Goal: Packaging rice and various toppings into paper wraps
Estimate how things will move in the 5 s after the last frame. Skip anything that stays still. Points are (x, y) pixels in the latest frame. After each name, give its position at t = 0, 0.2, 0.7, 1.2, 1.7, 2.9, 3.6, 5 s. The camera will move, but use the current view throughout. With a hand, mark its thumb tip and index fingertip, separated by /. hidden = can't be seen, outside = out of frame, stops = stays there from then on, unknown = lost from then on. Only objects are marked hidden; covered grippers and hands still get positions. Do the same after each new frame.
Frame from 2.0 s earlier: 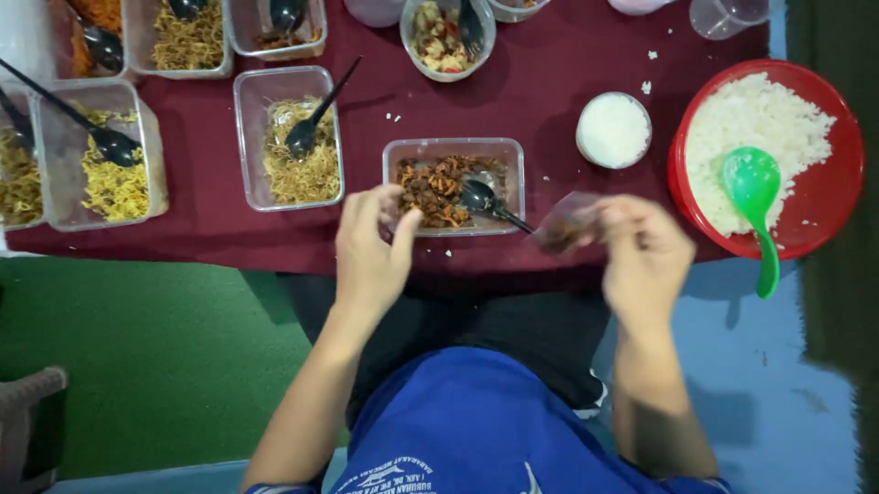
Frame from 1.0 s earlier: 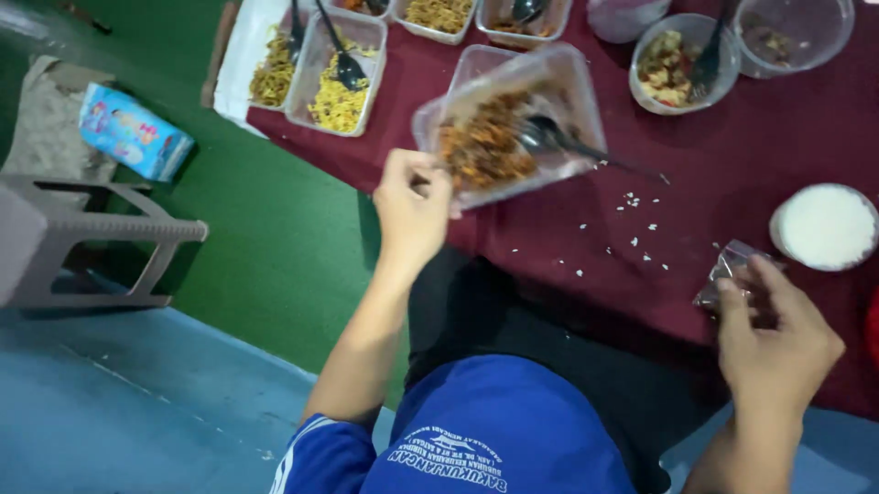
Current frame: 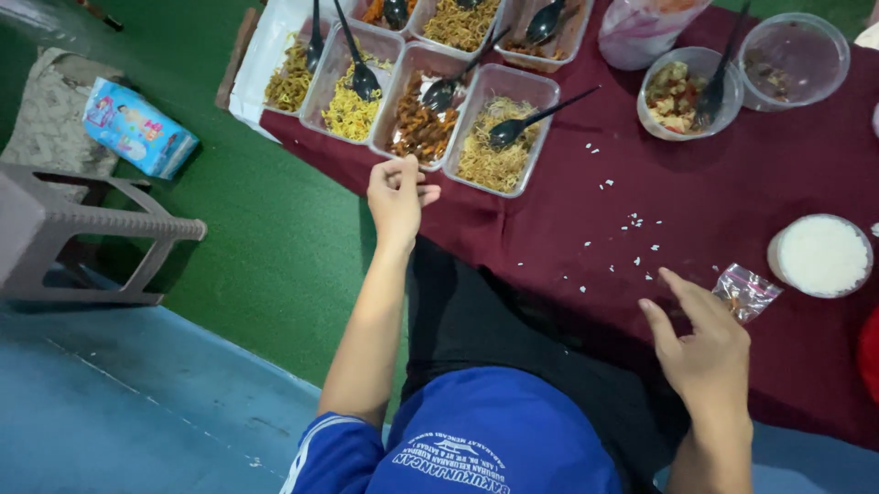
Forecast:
clear tub of yellow noodles: (350, 84) (350, 84) (340, 93) (444, 126) (630, 242) stops
black plastic fork: (356, 58) (356, 58) (356, 58) (472, 98) (666, 243) (685, 243) stops
small zip bag for yellow noodles: hidden hidden hidden hidden hidden outside (609, 231) (574, 307)
left hand: (411, 157)/(408, 167) (356, 144)/(368, 160) (333, 149)/(327, 154) (394, 179)/(380, 182) (570, 235)/(561, 229) outside (582, 199)/(585, 205) (592, 303)/(590, 285)
right hand: (649, 303)/(665, 272) (649, 302)/(665, 270) (644, 301)/(658, 268) (679, 291)/(696, 264) (716, 312)/(745, 286) (743, 326)/(778, 296) (643, 261)/(655, 242) (585, 305)/(583, 291)

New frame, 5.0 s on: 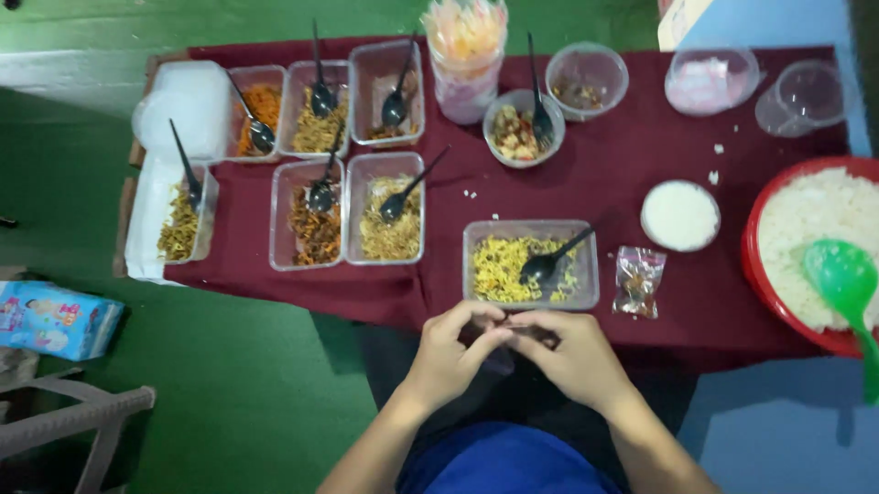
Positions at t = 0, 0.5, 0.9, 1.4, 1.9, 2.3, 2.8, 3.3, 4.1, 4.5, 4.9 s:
black plastic fork: (556, 255) (556, 255) (556, 255) (556, 255) (556, 255) (556, 255) (556, 255) (556, 255) (613, 245) (575, 282) (569, 273)
small zip bag for yellow noodles: (497, 343) (534, 329) (537, 332) (527, 338) (542, 350) (549, 374) (533, 333) (532, 353) (487, 294) (503, 295) (504, 295)
left hand: (508, 334)/(500, 318) (514, 320)/(509, 310) (513, 339)/(513, 332) (548, 368)/(538, 369) (528, 351)/(528, 353) (530, 375)/(533, 370) (516, 334)/(521, 332) (520, 362)/(525, 362) (475, 296)/(476, 292) (485, 300)/(483, 297) (485, 301)/(482, 299)
right hand: (507, 336)/(504, 323) (566, 329)/(561, 322) (560, 328)/(584, 332) (542, 362)/(542, 350) (552, 349)/(549, 352) (562, 366)/(561, 364) (543, 369)/(561, 334) (550, 345)/(553, 336) (643, 236)/(641, 240) (567, 283)/(570, 284) (573, 276)/(578, 276)

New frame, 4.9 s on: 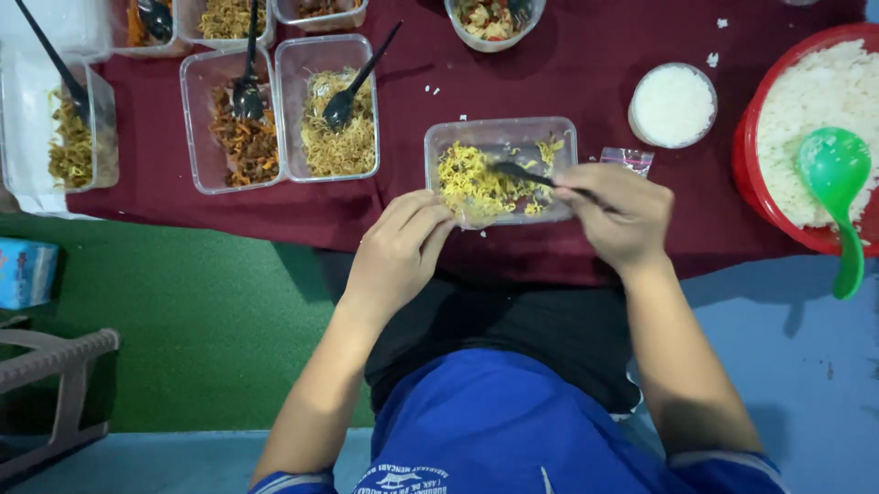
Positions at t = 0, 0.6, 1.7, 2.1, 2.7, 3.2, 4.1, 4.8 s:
black plastic fork: (548, 181) (551, 165) (580, 152) (528, 154) (524, 160) (533, 161) (576, 186) (592, 169)
small zip bag for yellow noodles: (474, 210) (475, 216) (501, 183) (501, 188) (503, 191) (508, 194) (500, 183) (501, 182)
left hand: (453, 219)/(449, 216) (457, 226)/(453, 220) (489, 185)/(487, 188) (501, 190)/(494, 188) (498, 186)/(500, 181) (501, 194)/(512, 190) (500, 185)/(499, 187) (503, 183)/(488, 182)
right hand: (553, 184)/(558, 185) (574, 146)/(571, 151) (607, 130)/(604, 139) (519, 140)/(528, 145) (518, 159)/(517, 146) (528, 148)/(524, 144) (591, 176)/(595, 180) (623, 157)/(621, 172)

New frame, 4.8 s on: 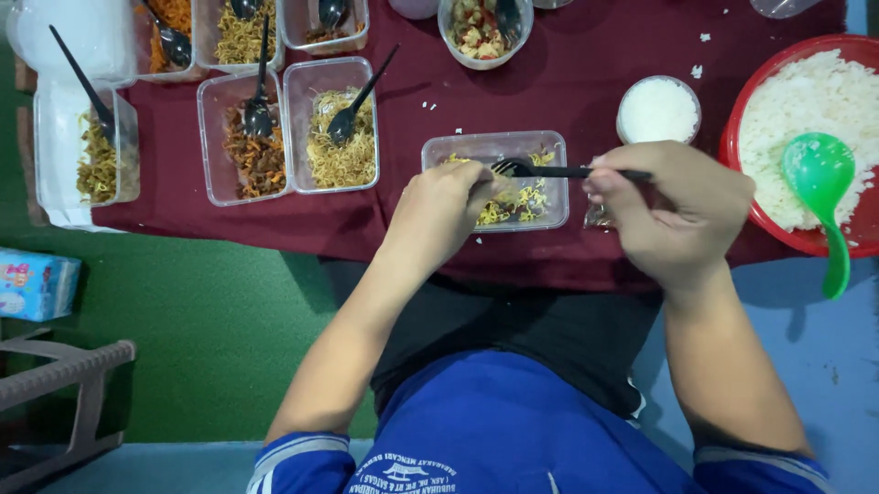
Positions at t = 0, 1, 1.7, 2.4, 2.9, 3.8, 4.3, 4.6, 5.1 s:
black plastic fork: (570, 172) (586, 163) (538, 163) (545, 172) (553, 169) (616, 136) (593, 157) (598, 162) (556, 173)
small zip bag for yellow noodles: (493, 188) (499, 192) (446, 197) (453, 199) (452, 196) (487, 176) (497, 176) (494, 179) (506, 190)
left hand: (495, 188)/(482, 188) (492, 199)/(484, 203) (434, 198)/(437, 193) (441, 204)/(440, 195) (446, 199)/(446, 190) (479, 182)/(477, 185) (498, 187)/(478, 184) (502, 183)/(471, 191) (506, 194)/(494, 189)
right hand: (597, 159)/(597, 173) (620, 137)/(616, 154) (564, 148)/(561, 148) (569, 158)/(566, 163) (582, 151)/(577, 154) (670, 115)/(657, 125) (629, 148)/(628, 157) (636, 149)/(634, 157) (557, 157)/(557, 162)

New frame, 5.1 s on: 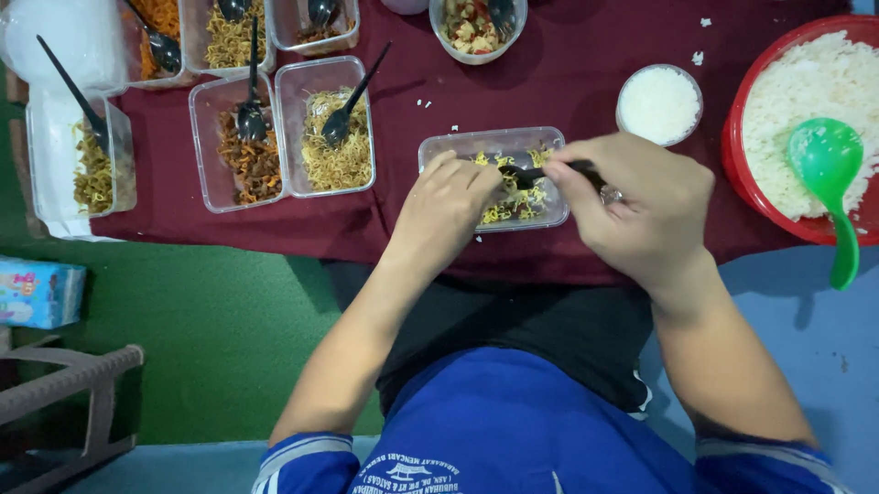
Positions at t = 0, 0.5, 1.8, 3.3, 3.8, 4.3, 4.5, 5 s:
black plastic fork: (552, 172) (532, 155) (545, 161) hidden (546, 178) stops
small zip bag for yellow noodles: (503, 188) (507, 191) (522, 196) (537, 190) (518, 208) (513, 234) (542, 236) (631, 203)
left hand: (503, 192)/(491, 187) (506, 192)/(491, 186) (503, 196)/(502, 196) (513, 189)/(508, 174) (490, 202)/(491, 192) (493, 232)/(490, 229) (478, 209)/(473, 212) (420, 179)/(422, 180)
right hand: (553, 156)/(553, 161) (530, 133)/(529, 146) (539, 143)/(547, 149) (502, 205)/(514, 167) (501, 198)/(501, 187) (504, 230)/(510, 226) (543, 237)/(548, 237) (646, 186)/(647, 180)

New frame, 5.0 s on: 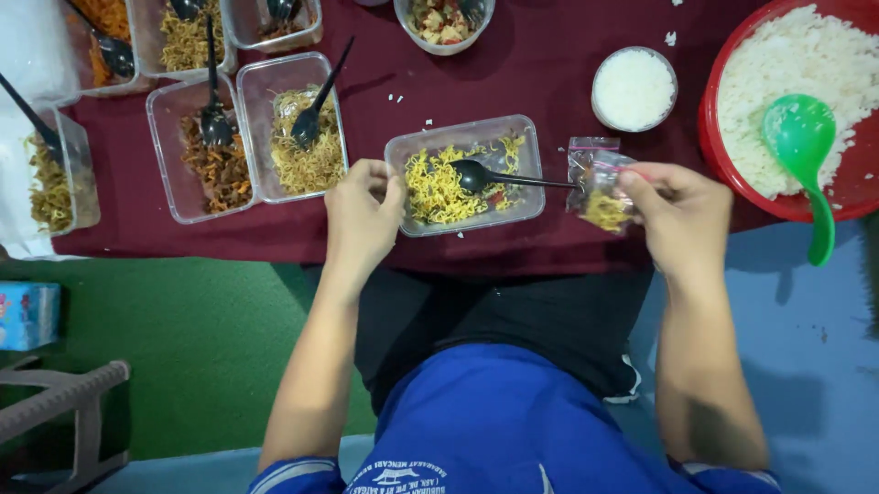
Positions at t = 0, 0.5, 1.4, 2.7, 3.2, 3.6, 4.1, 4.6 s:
clear tub of yellow noodles: (464, 174) (398, 169) (109, 172) (126, 170) stops
black plastic fork: (511, 178) (422, 158) (90, 146) (130, 131) stops
small zip bag for yellow noodles: (610, 193) (581, 178) (524, 209) (592, 178) (616, 181) (629, 181) (609, 178) (605, 179)
left hand: (395, 178)/(398, 180) (339, 222)/(321, 223) (126, 235)/(115, 236) (471, 215)/(459, 140) (518, 210)/(486, 126) (494, 168)/(457, 101) (465, 165)/(424, 102) (495, 158)/(492, 93)
right hand: (625, 174)/(625, 168) (591, 183)/(624, 155) (339, 263)/(315, 201) (603, 169)/(625, 146) (628, 178)/(652, 153) (645, 177)/(659, 157) (621, 173)/(637, 152) (620, 174)/(635, 154)

